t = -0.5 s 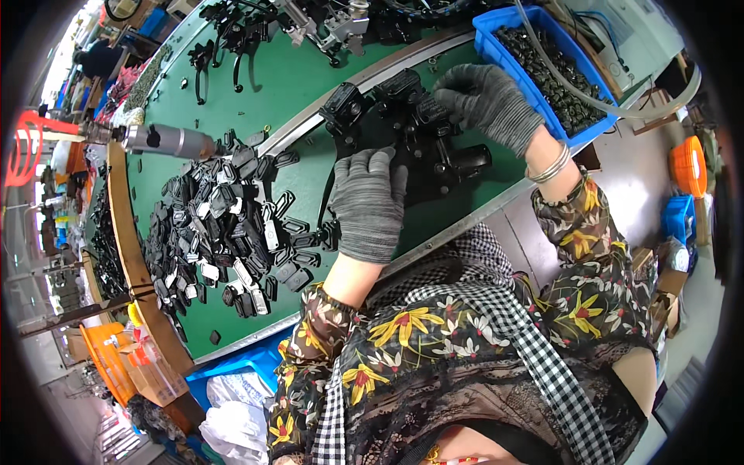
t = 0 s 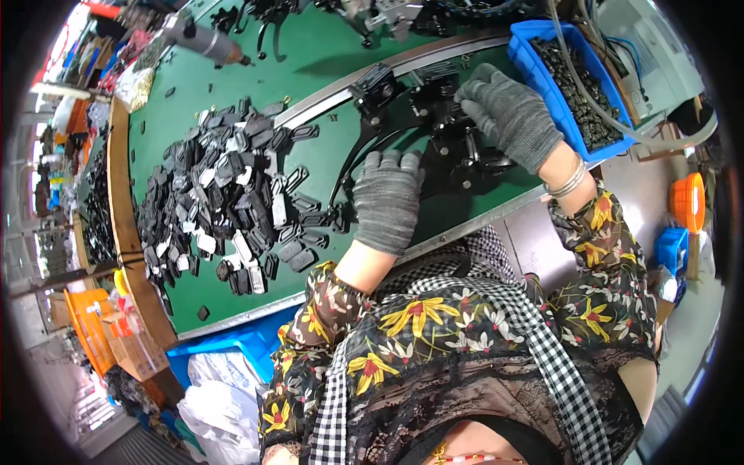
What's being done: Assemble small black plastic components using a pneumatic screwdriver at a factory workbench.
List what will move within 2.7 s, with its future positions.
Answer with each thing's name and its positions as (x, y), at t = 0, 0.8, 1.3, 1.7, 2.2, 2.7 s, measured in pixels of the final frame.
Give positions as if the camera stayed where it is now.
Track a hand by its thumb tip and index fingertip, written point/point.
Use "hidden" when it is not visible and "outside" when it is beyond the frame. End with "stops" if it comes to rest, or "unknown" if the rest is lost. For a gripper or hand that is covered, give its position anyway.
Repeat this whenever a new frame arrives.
black rectangular reservoir cover: hidden (227, 262) (256, 204) (328, 141) (424, 119) (484, 148)
black rubber gasket: hidden (287, 191) (285, 193) (340, 142) hidden hidden
left hand: (419, 172)/(413, 154) (263, 240)/(246, 241) (252, 221)/(248, 199) (331, 149)/(329, 127) (405, 117)/(407, 110) (457, 185)/(451, 157)
right hand: (466, 105)/(463, 91) (306, 197)/(284, 187) (279, 177)/(278, 171) (340, 125)/(338, 118) (443, 119)/(434, 98) (495, 133)/(496, 128)

